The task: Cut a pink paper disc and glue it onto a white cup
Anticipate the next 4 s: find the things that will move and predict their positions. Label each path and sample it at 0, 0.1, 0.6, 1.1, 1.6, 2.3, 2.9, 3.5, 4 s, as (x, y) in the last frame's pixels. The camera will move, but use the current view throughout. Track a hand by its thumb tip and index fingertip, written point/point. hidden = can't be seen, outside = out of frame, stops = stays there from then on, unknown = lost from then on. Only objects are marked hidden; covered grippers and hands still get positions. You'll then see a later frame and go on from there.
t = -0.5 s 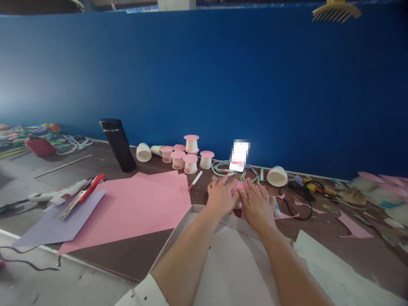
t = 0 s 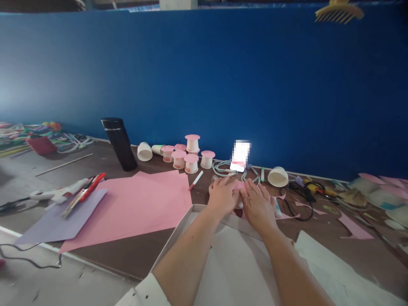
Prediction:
left hand: (238, 189)/(239, 182) (237, 187)/(239, 181) (236, 187)/(238, 181) (236, 188)/(237, 180) (236, 188)/(238, 181) (236, 188)/(237, 181) (235, 188)/(237, 181) (235, 188)/(236, 180) (248, 202)/(234, 178)
right hand: (244, 189)/(245, 181) (243, 189)/(245, 181) (243, 190)/(245, 182) (243, 189)/(245, 182) (244, 189)/(246, 181) (245, 189)/(251, 184) (244, 190)/(247, 184) (251, 184)/(253, 182) (266, 182)/(262, 183)

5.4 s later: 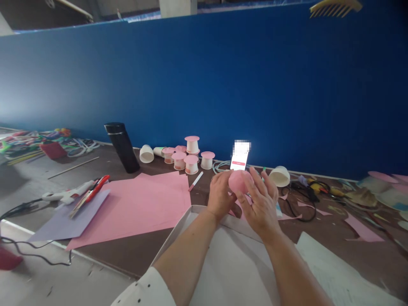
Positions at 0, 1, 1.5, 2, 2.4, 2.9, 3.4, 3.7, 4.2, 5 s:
right hand: (240, 191)/(242, 172) (233, 192)/(235, 178) (250, 186)/(259, 169) (245, 188)/(249, 173) (242, 188)/(246, 174) (255, 183)/(264, 170) (243, 187)/(257, 173) (242, 187)/(256, 174) (247, 185)/(258, 173) (254, 186)/(259, 177)

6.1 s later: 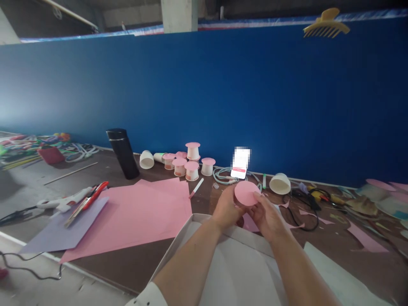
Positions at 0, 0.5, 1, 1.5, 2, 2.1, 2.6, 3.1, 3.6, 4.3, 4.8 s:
left hand: (255, 206)/(245, 184) (248, 193)/(241, 182) (250, 195)/(245, 186) (249, 195)/(245, 187) (249, 196)/(245, 187) (249, 196)/(245, 187) (249, 195)/(245, 187) (250, 196)/(246, 187) (249, 196)/(245, 188) (251, 199)/(246, 190) (252, 200)/(247, 191)

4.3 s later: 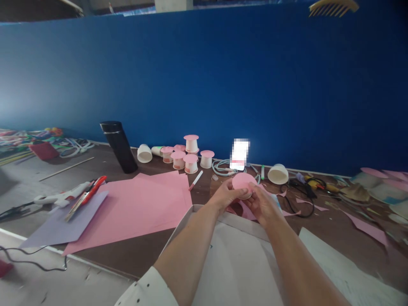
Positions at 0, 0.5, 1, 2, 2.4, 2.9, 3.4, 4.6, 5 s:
white cup with pink paper disc: (244, 185) (244, 186) (243, 187) (246, 193) (246, 195) (247, 195) (245, 196) (241, 191) (239, 190)
left hand: (250, 189)/(245, 181) (251, 190)/(246, 181) (240, 179)/(241, 182) (244, 184)/(240, 181) unknown

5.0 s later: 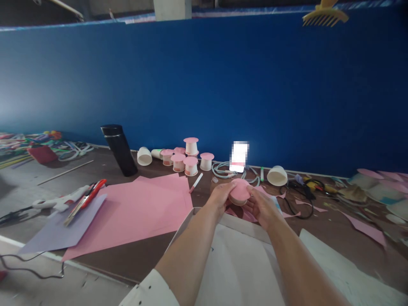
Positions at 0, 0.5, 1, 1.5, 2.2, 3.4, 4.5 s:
left hand: (238, 181)/(239, 184) (242, 183)/(242, 187) (244, 185)/(240, 186) (242, 182)/(239, 186) (244, 185)/(239, 183) stops
right hand: (245, 186)/(245, 187) (249, 185)/(250, 186) (250, 184)/(250, 186) (244, 187)/(245, 187) (244, 186)/(244, 186) (244, 187)/(245, 186) (255, 181)/(249, 185)

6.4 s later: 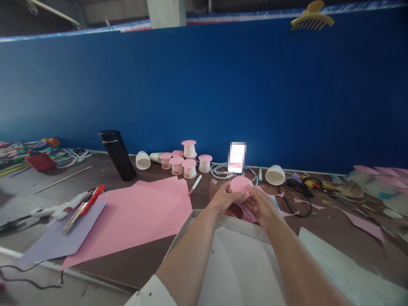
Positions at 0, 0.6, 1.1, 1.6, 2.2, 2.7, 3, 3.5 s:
white cup with pink paper disc: (241, 189) (244, 190) (244, 191) (245, 193) (245, 196) stops
left hand: (248, 192)/(243, 183) (246, 190)/(243, 186) (245, 188)/(242, 184) stops

